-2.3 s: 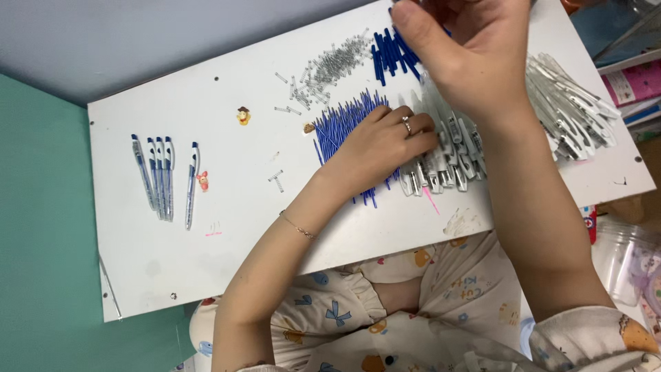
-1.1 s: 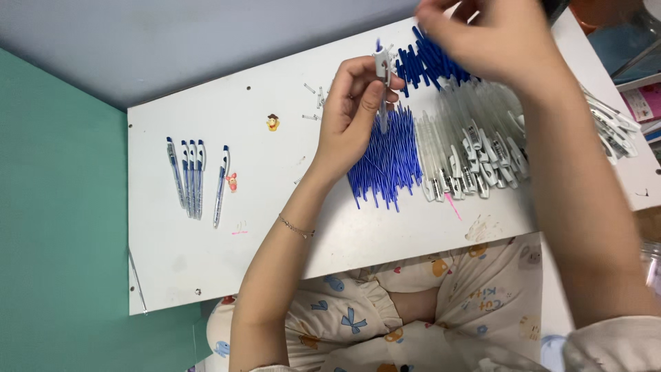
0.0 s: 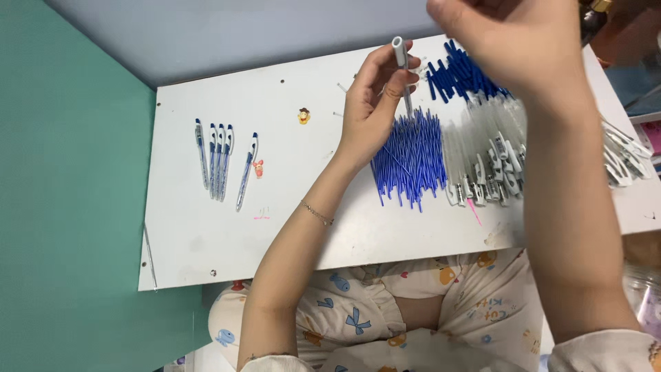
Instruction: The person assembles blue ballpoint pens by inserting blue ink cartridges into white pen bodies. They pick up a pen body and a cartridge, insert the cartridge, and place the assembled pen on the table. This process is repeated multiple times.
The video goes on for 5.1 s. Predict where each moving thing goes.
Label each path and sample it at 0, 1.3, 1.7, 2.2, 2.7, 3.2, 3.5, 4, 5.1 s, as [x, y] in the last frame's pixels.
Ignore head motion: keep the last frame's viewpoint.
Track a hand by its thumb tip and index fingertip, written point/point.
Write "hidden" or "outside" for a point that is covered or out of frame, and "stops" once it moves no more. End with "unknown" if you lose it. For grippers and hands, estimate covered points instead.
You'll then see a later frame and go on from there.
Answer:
clear pen body with white clip: [403, 74] [422, 106] [423, 94] [420, 89] [443, 113] [443, 115] [443, 116] [442, 116] [431, 117]
blue plastic plunger: hidden [469, 37] [478, 33] [485, 27] [475, 47] [465, 52] [452, 58] [453, 57] hidden
thin blue ink cartridge: [407, 97] [412, 122] [423, 114] [430, 105] [444, 127] [443, 131] [442, 134] [442, 134] [431, 133]
left hand: [403, 72]/[409, 45] [422, 87]/[439, 75] [422, 92]/[434, 65] [411, 88]/[420, 66] [439, 110]/[449, 85] [441, 113]/[449, 84] [442, 112]/[449, 83] [441, 110]/[447, 76] [434, 104]/[435, 76]
right hand: [432, 7]/outside [482, 20]/[460, 2] [489, 18]/[483, 10] [488, 40]/[471, 17] [479, 38]/[469, 36] [464, 52]/[464, 28] [452, 54]/[445, 35] [449, 53]/[447, 40] [427, 64]/[424, 61]

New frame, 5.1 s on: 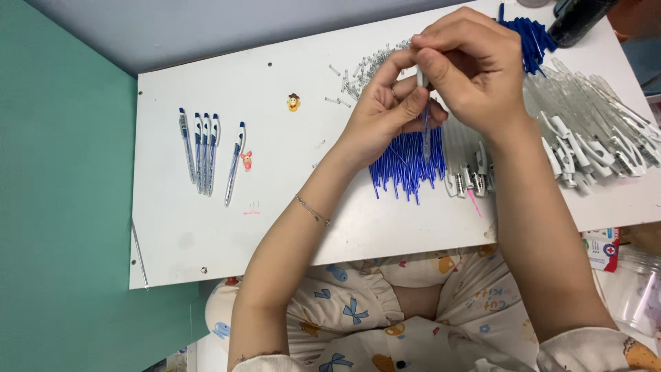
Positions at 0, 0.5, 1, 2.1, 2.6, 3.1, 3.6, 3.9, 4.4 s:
clear pen body with white clip: [424, 106] [433, 112] [438, 113] [438, 110] [435, 110] [437, 107] [316, 138] [270, 150] [218, 163]
blue plastic plunger: hidden [423, 52] hidden hidden hidden [435, 46] [313, 89] [267, 105] [214, 123]
left hand: [427, 92]/[429, 60] [419, 92]/[426, 65] [422, 95]/[425, 75] [425, 91]/[428, 70] [425, 90]/[432, 62] [427, 82]/[434, 48] [293, 105]/[298, 76] [214, 119]/[220, 105] [261, 107]/[240, 73]
right hand: [419, 47]/[417, 44] [418, 56]/[412, 41] [420, 55]/[411, 52] [427, 43]/[414, 56] [424, 61]/[418, 60] [435, 56]/[427, 19] [412, 54]/[414, 30] [399, 104]/[398, 92] [381, 149]/[400, 157]

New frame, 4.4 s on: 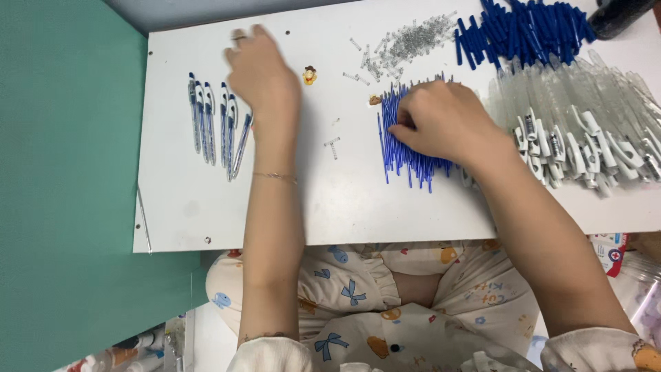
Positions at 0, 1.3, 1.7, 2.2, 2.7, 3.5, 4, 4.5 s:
thin blue ink cartridge: hidden [395, 80] [396, 76] [395, 76] hidden hidden hidden [384, 70]
clear pen body with white clip: hidden hidden hidden hidden hidden [491, 121] [481, 60] outside
small metal spring: [332, 142] [365, 40] [371, 38] [375, 40] hidden hidden hidden [367, 44]
left hand: [276, 75]/[256, 36] [351, 26]/[350, 20] [359, 28]/[357, 22] [369, 30]/[365, 27] [466, 107]/[476, 108] [488, 134]/[532, 129] [481, 86]/[504, 75] [350, 13]/[363, 7]
right hand: [396, 127]/[415, 136] [403, 92]/[404, 95] [405, 88]/[407, 92] [404, 89]/[405, 92] outside/[568, 49] unknown

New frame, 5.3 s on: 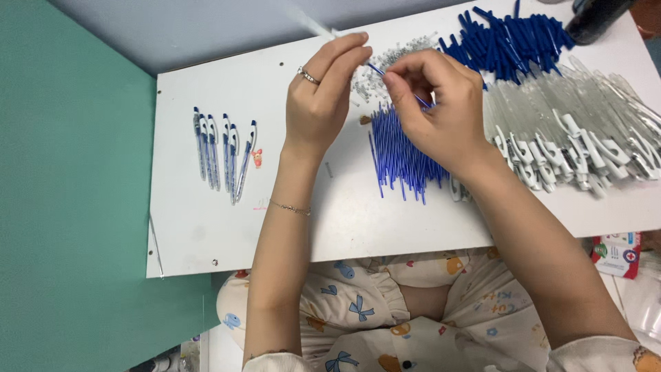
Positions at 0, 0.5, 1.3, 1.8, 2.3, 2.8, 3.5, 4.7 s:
clear pen body with white clip: [328, 34] [351, 48] [372, 72] [363, 87] [355, 101] [362, 96] [407, 106] [412, 87]
blue plastic plunger: hidden hidden hidden [449, 37] [388, 64] [420, 64] [467, 34] [475, 33]
left hand: [356, 58]/[369, 52] [356, 44]/[351, 25] [376, 55]/[382, 33] [382, 58]/[395, 40] [380, 54]/[383, 34] [380, 73]/[390, 20] [418, 95]/[439, 64] [420, 87]/[433, 66]
right hand: [389, 73]/[391, 82] [473, 49]/[466, 54] [454, 75]/[470, 77] [466, 55]/[473, 59] [399, 84]/[398, 90] [417, 65]/[417, 60] [474, 30]/[471, 15] [480, 34]/outside

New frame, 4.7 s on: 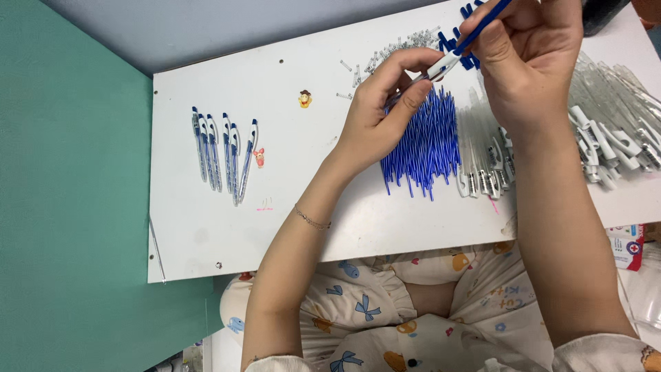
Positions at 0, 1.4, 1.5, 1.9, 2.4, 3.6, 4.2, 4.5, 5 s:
clear pen body with white clip: [418, 83] [417, 84] [417, 82] [416, 81] [412, 102] [420, 116] [437, 116] [419, 122] [418, 104]
blue plastic plunger: [481, 26] [471, 31] [466, 31] [443, 34] hidden hidden hidden [448, 58] [441, 43]
left hand: [427, 82]/[440, 60] [428, 80]/[440, 56] [427, 81]/[437, 56] [424, 79]/[434, 56] [421, 83]/[431, 64] [425, 101]/[435, 66] [434, 106]/[445, 92] [421, 98]/[430, 58] [415, 77]/[435, 44]
right hand: [487, 27]/outside [470, 36]/[490, 9] [464, 39]/[485, 14] [444, 54]/[449, 20] [430, 49]/[431, 39] [422, 63]/[426, 59] [438, 57]/[435, 61] [427, 74]/[430, 55] [439, 44]/[434, 36]

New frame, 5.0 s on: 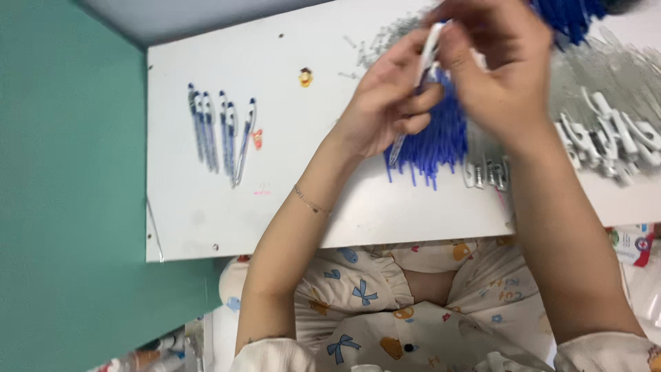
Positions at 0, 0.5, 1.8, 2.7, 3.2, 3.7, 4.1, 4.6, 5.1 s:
clear pen body with white clip: [416, 91] hidden [213, 140] stops
blue plastic plunger: [443, 22] hidden [212, 103] stops
thin blue ink cartridge: hidden hidden [397, 85] [399, 74] [476, 58] [510, 42] [508, 42] [472, 37] [436, 31]
clear pen body with white clip: hidden hidden hidden hidden hidden [468, 141] [479, 132] [398, 43] [372, 58]
small metal spring: hidden [334, 153] hidden [372, 55] hidden hidden hidden hidden hidden
left hand: [418, 59]/[442, 22] [279, 81]/[280, 38] [334, 100]/[335, 109] [360, 45]/[365, 49] [420, 71]/[432, 67] [469, 179]/[480, 182] [473, 150]/[498, 146] [389, 48]/[407, 27] [392, 55]/[407, 32]
right hand: [444, 22]/[440, 13] [434, 30]/[434, 7] [401, 62]/[401, 68] [391, 68]/[387, 68] outside/[475, 27] outside/[563, 30] outside/[546, 32] [486, 8]/[487, 21] [478, 13]/[440, 22]

